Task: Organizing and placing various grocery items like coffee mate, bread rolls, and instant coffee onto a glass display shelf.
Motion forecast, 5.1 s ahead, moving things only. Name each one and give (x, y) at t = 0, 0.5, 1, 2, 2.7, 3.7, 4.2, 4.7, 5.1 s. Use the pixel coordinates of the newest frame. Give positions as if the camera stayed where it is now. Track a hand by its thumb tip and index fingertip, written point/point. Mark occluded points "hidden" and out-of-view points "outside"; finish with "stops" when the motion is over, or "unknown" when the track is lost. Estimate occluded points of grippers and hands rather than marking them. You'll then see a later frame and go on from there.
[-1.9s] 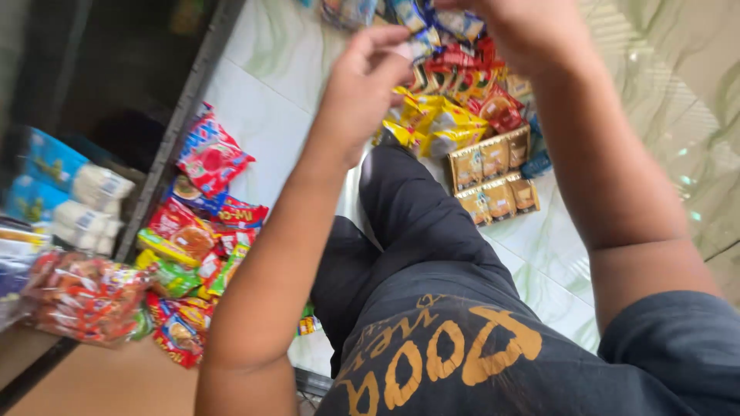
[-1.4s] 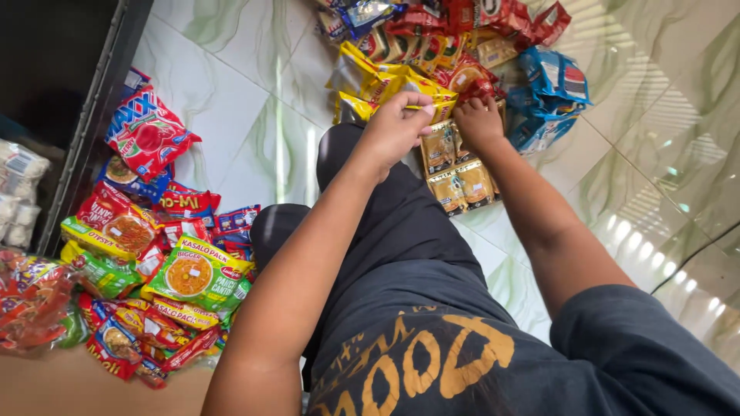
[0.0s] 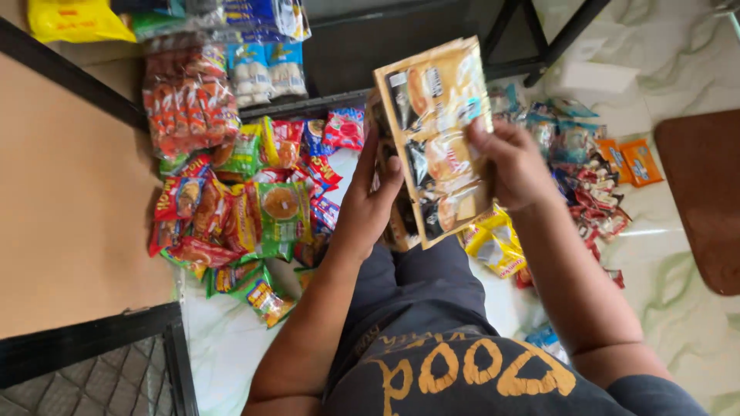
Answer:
gold instant coffee sachet strip: (437, 141) (406, 157) (470, 137) (505, 74) (446, 98) (487, 173) (452, 154) (458, 177) (451, 180)
left hand: (399, 163)/(379, 125) (402, 147)/(380, 126) (392, 110)/(353, 65) (410, 114)/(402, 79) (373, 26)/(378, 16) (400, 76)/(412, 109) (388, 206)/(390, 179) (364, 133)/(395, 134) (396, 178)/(404, 150)
right hand: (477, 128)/(460, 133) (447, 222)/(458, 141) (498, 140)/(500, 119) (552, 39)/(554, 9) (462, 180)/(459, 167) (563, 149)/(543, 157) (539, 64)/(493, 79) (503, 170)/(494, 138) (505, 185)/(501, 155)

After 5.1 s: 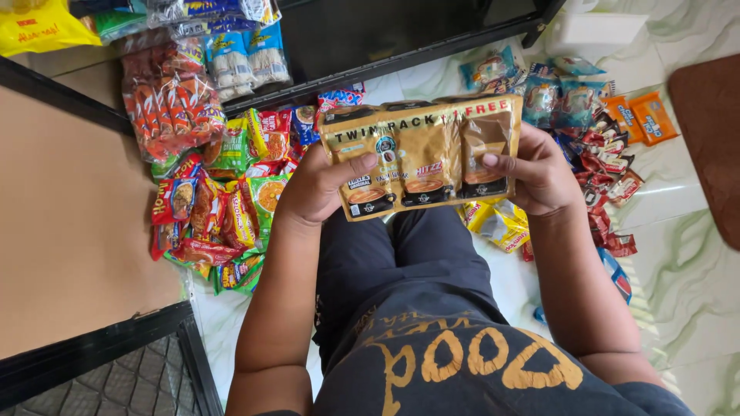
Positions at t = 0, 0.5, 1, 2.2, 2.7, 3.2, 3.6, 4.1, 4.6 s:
gold instant coffee sachet strip: (422, 157) (427, 163) (428, 163) (439, 171) (455, 152) (436, 139) (418, 132) (422, 136) (424, 134)
left hand: (369, 159)/(378, 128) (374, 159)/(383, 136) (375, 158)/(382, 135) (357, 122)/(376, 118) (368, 130)/(381, 102) (387, 135)/(383, 100) (364, 132)/(357, 98) (370, 135)/(365, 100) (371, 141)/(364, 116)
right hand: (489, 160)/(483, 129) (499, 159)/(493, 126) (502, 155)/(497, 132) (526, 201)/(521, 177) (538, 158)/(529, 113) (504, 115)/(492, 105) (527, 111)/(501, 112) (502, 111)/(479, 109) (481, 136)/(479, 119)

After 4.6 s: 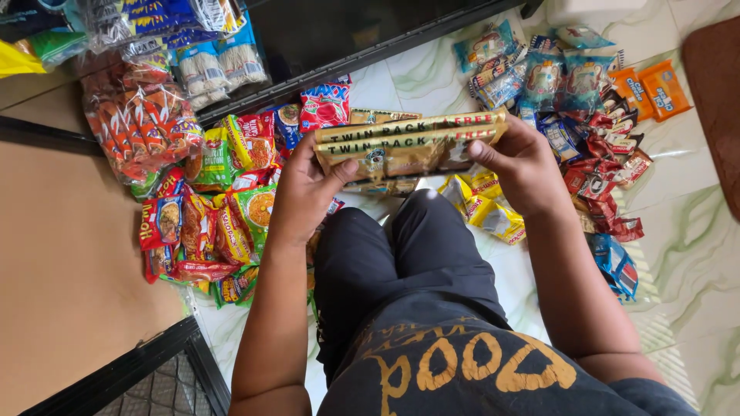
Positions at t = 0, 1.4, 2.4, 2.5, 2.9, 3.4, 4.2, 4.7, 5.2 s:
gold instant coffee sachet strip: (410, 148) (426, 113) (408, 64) (395, 59) (386, 76) (382, 126) (385, 153) (411, 127) (407, 134)
left hand: (354, 162)/(344, 133) (382, 162)/(341, 78) (328, 119)/(329, 117) (320, 118)/(323, 125) (311, 103)/(338, 102) (329, 109)/(304, 84) (332, 178)/(315, 104) (360, 150)/(321, 105) (339, 133)/(335, 90)
right hand: (473, 146)/(470, 124) (511, 63)/(525, 47) (483, 94)/(514, 17) (471, 94)/(503, 15) (455, 118)/(483, 47) (440, 171)/(442, 137) (442, 156)/(455, 116) (463, 157)/(498, 119) (485, 111)/(496, 100)

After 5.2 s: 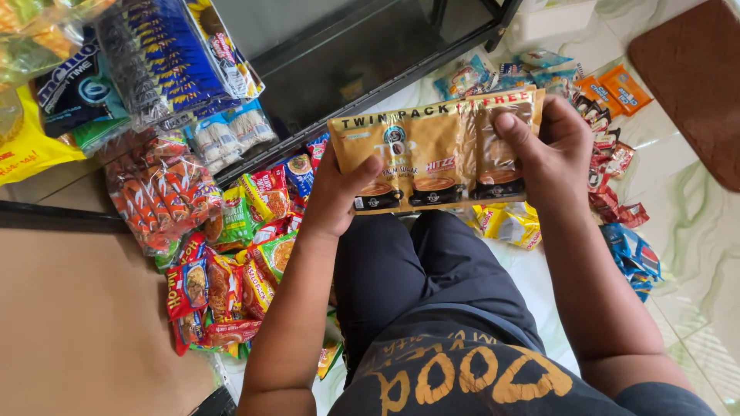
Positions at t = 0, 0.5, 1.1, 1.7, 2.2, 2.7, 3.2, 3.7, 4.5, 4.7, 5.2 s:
gold instant coffee sachet strip: (437, 153) (425, 138) (426, 124) (446, 128) (435, 147) (442, 165) (450, 166) (453, 165) (451, 179) (459, 174) (456, 204)
left hand: (378, 162)/(364, 128) (374, 169)/(378, 139) (380, 156)/(377, 130) (402, 151)/(398, 132) (390, 172)/(390, 150) (392, 185)/(385, 150) (412, 205)/(361, 122) (412, 199)/(380, 143) (404, 245)/(372, 143) (413, 231)/(400, 182) (416, 239)/(403, 193)
right hand: (503, 119)/(510, 109) (500, 108)/(494, 84) (482, 126)/(478, 87) (568, 133)/(480, 128) (508, 155)/(494, 120) (511, 185)/(501, 126) (490, 198)/(507, 136) (489, 187)/(510, 130) (502, 197)/(520, 140) (516, 190)/(551, 120) (521, 182)/(519, 161)

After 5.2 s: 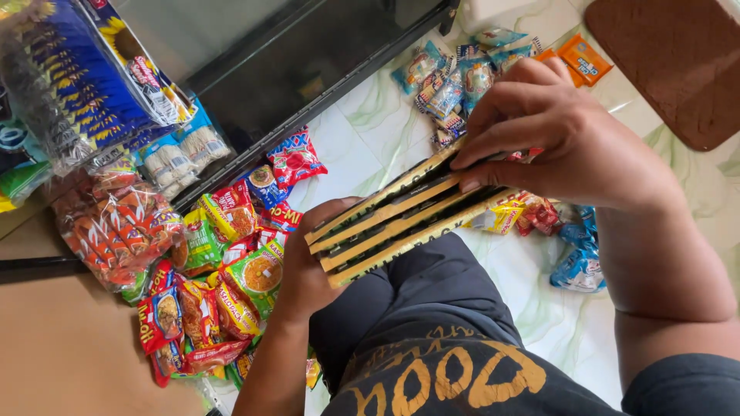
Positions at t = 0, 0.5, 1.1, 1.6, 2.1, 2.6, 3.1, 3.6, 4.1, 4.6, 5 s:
gold instant coffee sachet strip: (407, 215) (410, 195) (386, 138) (399, 125) (391, 157) (399, 157) (403, 181) (374, 162) (401, 212) (372, 151) (369, 109)
left hand: (376, 251)/(353, 208) (383, 250)/(357, 200) (344, 183)/(332, 141) (314, 191)/(357, 212) (260, 162)/(318, 132) (360, 241)/(341, 156) (349, 244)/(333, 181) (306, 202)/(257, 174) (307, 225)/(302, 222) (317, 179)/(316, 152) (265, 202)/(295, 149)
right hand: (467, 188)/(461, 167) (476, 146)/(466, 140) (454, 139)/(447, 95) (471, 123)/(463, 90) (459, 149)/(446, 106) (470, 169)/(478, 103) (473, 192)/(498, 65) (434, 163)/(458, 114) (485, 192)/(503, 183) (452, 121)/(431, 117) (437, 126)/(414, 113)

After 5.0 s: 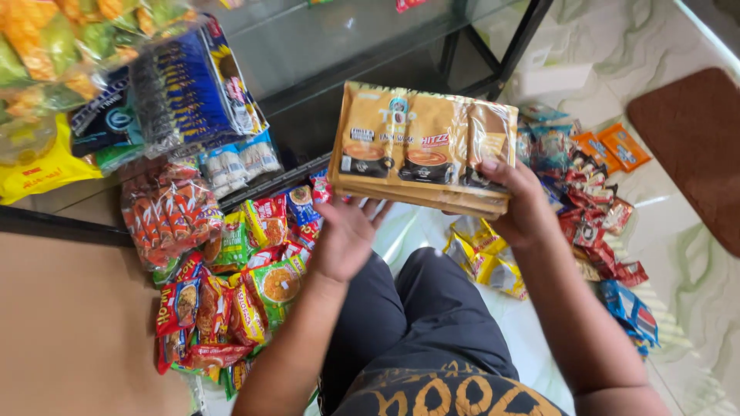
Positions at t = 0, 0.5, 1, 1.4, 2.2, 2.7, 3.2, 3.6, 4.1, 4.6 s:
gold instant coffee sachet strip: (423, 148) (382, 158) (400, 172) (396, 169) (326, 198) (363, 201) (338, 168) (298, 140) (283, 131) (279, 131)
left hand: (326, 205)/(356, 169) (379, 182)/(366, 147) (386, 168)/(384, 147) (372, 194)/(377, 172) (325, 234)/(303, 194) (354, 218)/(348, 196) (321, 173)/(326, 174) (283, 154)/(285, 158) (284, 159)/(264, 161) (273, 168)/(268, 170)
right hand: (481, 170)/(460, 158) (500, 127)/(483, 103) (427, 163)/(412, 154) (425, 170)/(417, 160) (351, 200)/(349, 175) (383, 198)/(378, 183) (354, 157)/(343, 155) (308, 130)/(298, 130) (298, 124)/(294, 122) (298, 134)/(303, 123)

